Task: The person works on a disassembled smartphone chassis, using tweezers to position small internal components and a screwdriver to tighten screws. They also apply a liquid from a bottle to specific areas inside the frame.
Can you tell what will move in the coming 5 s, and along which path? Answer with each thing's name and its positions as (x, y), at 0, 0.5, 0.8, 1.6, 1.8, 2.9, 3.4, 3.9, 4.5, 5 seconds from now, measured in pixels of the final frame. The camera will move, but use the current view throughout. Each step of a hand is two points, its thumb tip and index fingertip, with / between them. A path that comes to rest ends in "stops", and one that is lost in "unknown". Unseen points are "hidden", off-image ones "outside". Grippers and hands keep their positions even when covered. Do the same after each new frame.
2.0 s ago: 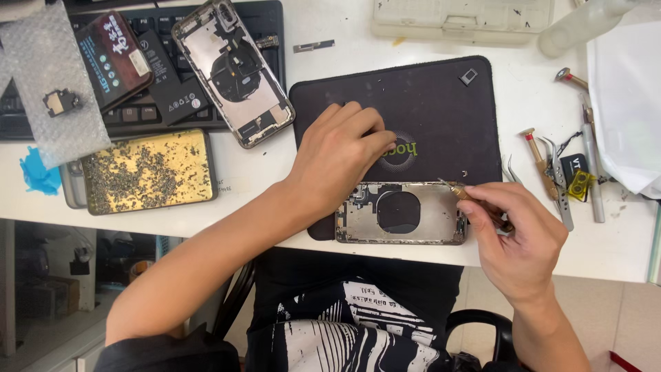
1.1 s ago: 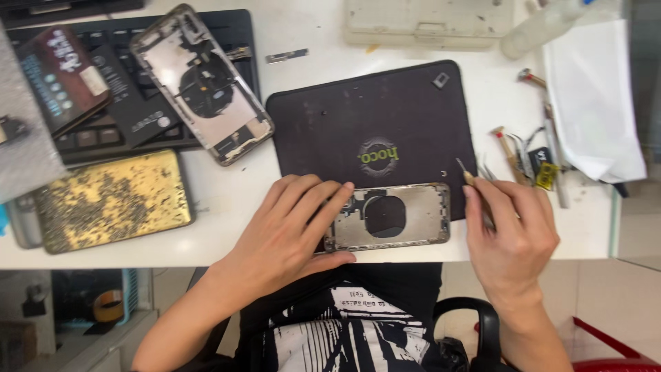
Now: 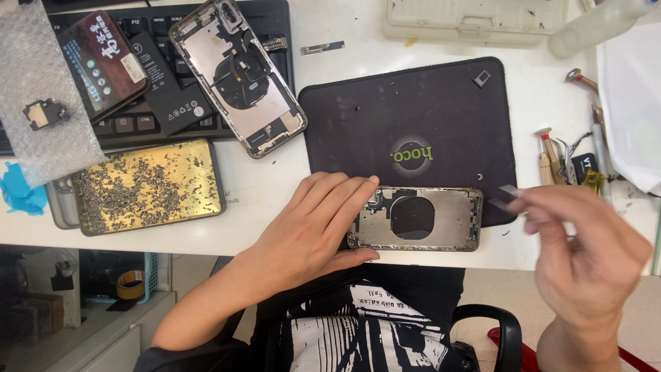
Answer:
curved steel tweezers with perforated handle: (527, 207) (427, 195) (427, 192) (430, 191) stops
right hand: (535, 204)/(522, 187) (429, 210)/(415, 184) (426, 206)/(407, 181) (429, 208)/(407, 183) (426, 208)/(406, 184) (431, 210)/(411, 184) (430, 208)/(412, 186) (429, 209)/(414, 185) (426, 209)/(412, 188) (425, 206)/(413, 187)

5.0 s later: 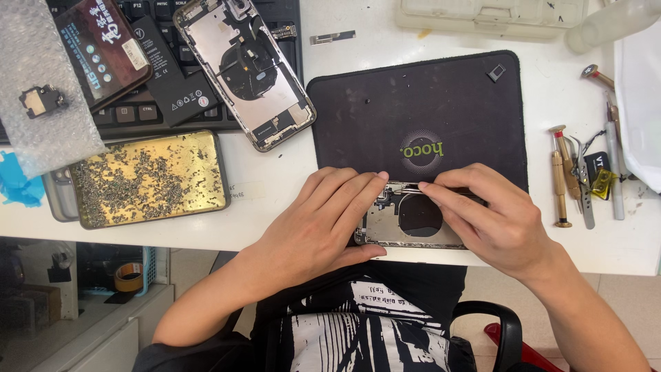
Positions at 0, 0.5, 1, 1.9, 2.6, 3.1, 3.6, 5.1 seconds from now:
curved steel tweezers with perforated handle: (444, 190) (445, 191) (444, 192) (450, 211) (444, 198) (441, 202) stops
right hand: (434, 204)/(423, 184) (434, 204)/(422, 187) (431, 202)/(422, 187) (433, 218)/(427, 198) (429, 208)/(422, 190) (423, 214)/(417, 196) (422, 218)/(414, 200) (431, 213)/(414, 199)

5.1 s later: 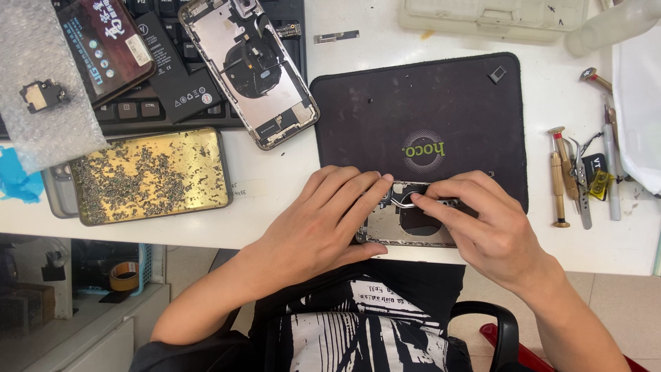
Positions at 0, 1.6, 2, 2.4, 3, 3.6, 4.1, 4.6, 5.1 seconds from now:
curved steel tweezers with perforated handle: (442, 203) (488, 202) (530, 171) stops
translucent squeeze bottle with blue nozzle: (609, 27) (609, 27) (609, 27) outside (480, 198) (465, 196) stops
left hand: (384, 258)/(385, 178) (373, 205)/(384, 190) (378, 207)/(388, 194) (390, 200)/(392, 188) stops
right hand: (434, 213)/(417, 199) (472, 206)/(471, 188) (589, 103)/(635, 73) (578, 94)/outside (451, 224)/(452, 183) (440, 219)/(446, 181) (440, 218)/(441, 183) stops

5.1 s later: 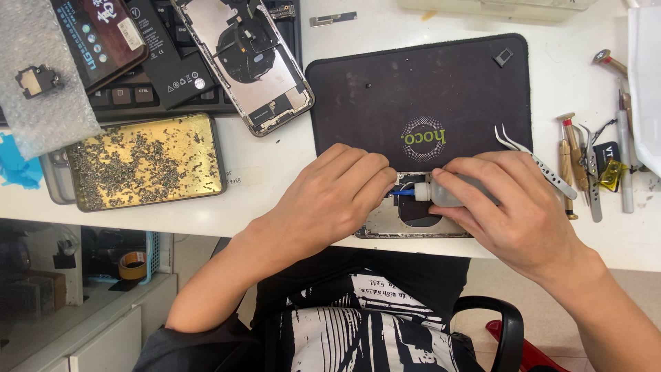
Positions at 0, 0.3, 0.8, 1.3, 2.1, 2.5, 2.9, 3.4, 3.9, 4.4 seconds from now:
translucent squeeze bottle with blue nozzle: (462, 191) (459, 192) (457, 193) (455, 195) (463, 196) (498, 206) (593, 200) (623, 86) (599, 76) (594, 79)
left hand: (382, 190)/(387, 175) (381, 191)/(387, 174) (383, 190)/(388, 175) (383, 191)/(387, 175) (385, 191)/(382, 177) (370, 222)/(368, 173) (369, 251)/(366, 172) (366, 249)/(366, 170) (373, 246)/(367, 181) (373, 245)/(367, 194)
right hand: (438, 211)/(436, 176) (434, 212)/(434, 176) (432, 214)/(432, 177) (429, 217)/(430, 179) (432, 221)/(441, 180) (472, 235)/(499, 181) (585, 221)/(610, 180) (607, 112)/(651, 81) (587, 131)/(613, 111) (537, 173)/(549, 161)

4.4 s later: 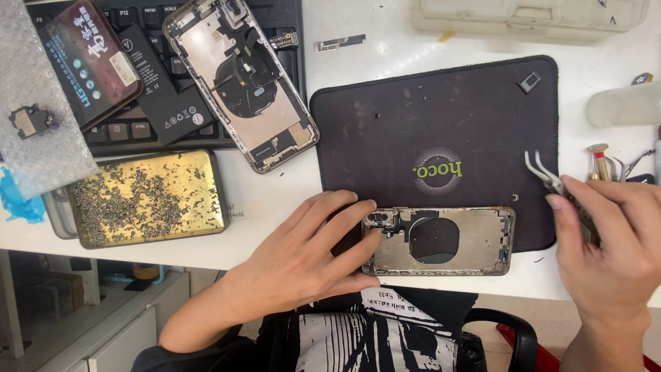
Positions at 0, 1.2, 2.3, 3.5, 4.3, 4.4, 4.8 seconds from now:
bare phone chassis with round cutout: (437, 241) (427, 247) (437, 211) (366, 259) (436, 248) (437, 248) (510, 211)
curved steel tweezers with perforated handle: (566, 193) (517, 273) (487, 298) (512, 299) (585, 262) (594, 252) outside
left hand: (376, 289)/(371, 234) (373, 293)/(376, 209) (419, 288)/(385, 229) (337, 329)/(336, 271) (394, 323)/(392, 251) (398, 319)/(398, 249) (456, 295)/(472, 222)
right hand: (560, 201)/(576, 191) (512, 274)/(529, 259) (465, 269)/(475, 249) (485, 283)/(491, 264) (535, 236)/(544, 218) (544, 223)/(551, 205) (592, 250)/(609, 234)

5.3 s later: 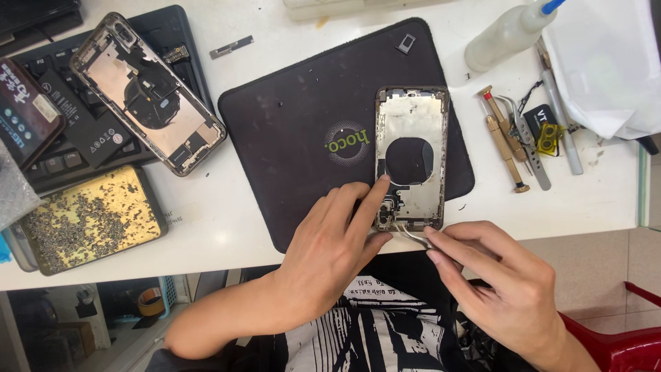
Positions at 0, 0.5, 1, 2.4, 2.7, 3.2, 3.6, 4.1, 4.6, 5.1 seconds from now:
curved steel tweezers with perforated handle: (434, 246) (428, 238) (432, 235) (431, 230) (431, 233) (433, 240) (427, 245) (428, 243) (422, 244) (417, 245)
left hand: (385, 241)/(382, 178) (383, 239)/(376, 187) stops
right hand: (435, 252)/(433, 226) (427, 245)/(421, 221) (433, 240)/(421, 216) (429, 241)/(419, 220) (427, 247)/(417, 223) (424, 249)/(417, 223) (421, 255)/(417, 227) (412, 250)/(415, 228) (411, 246)/(417, 231) (407, 249)/(416, 234)

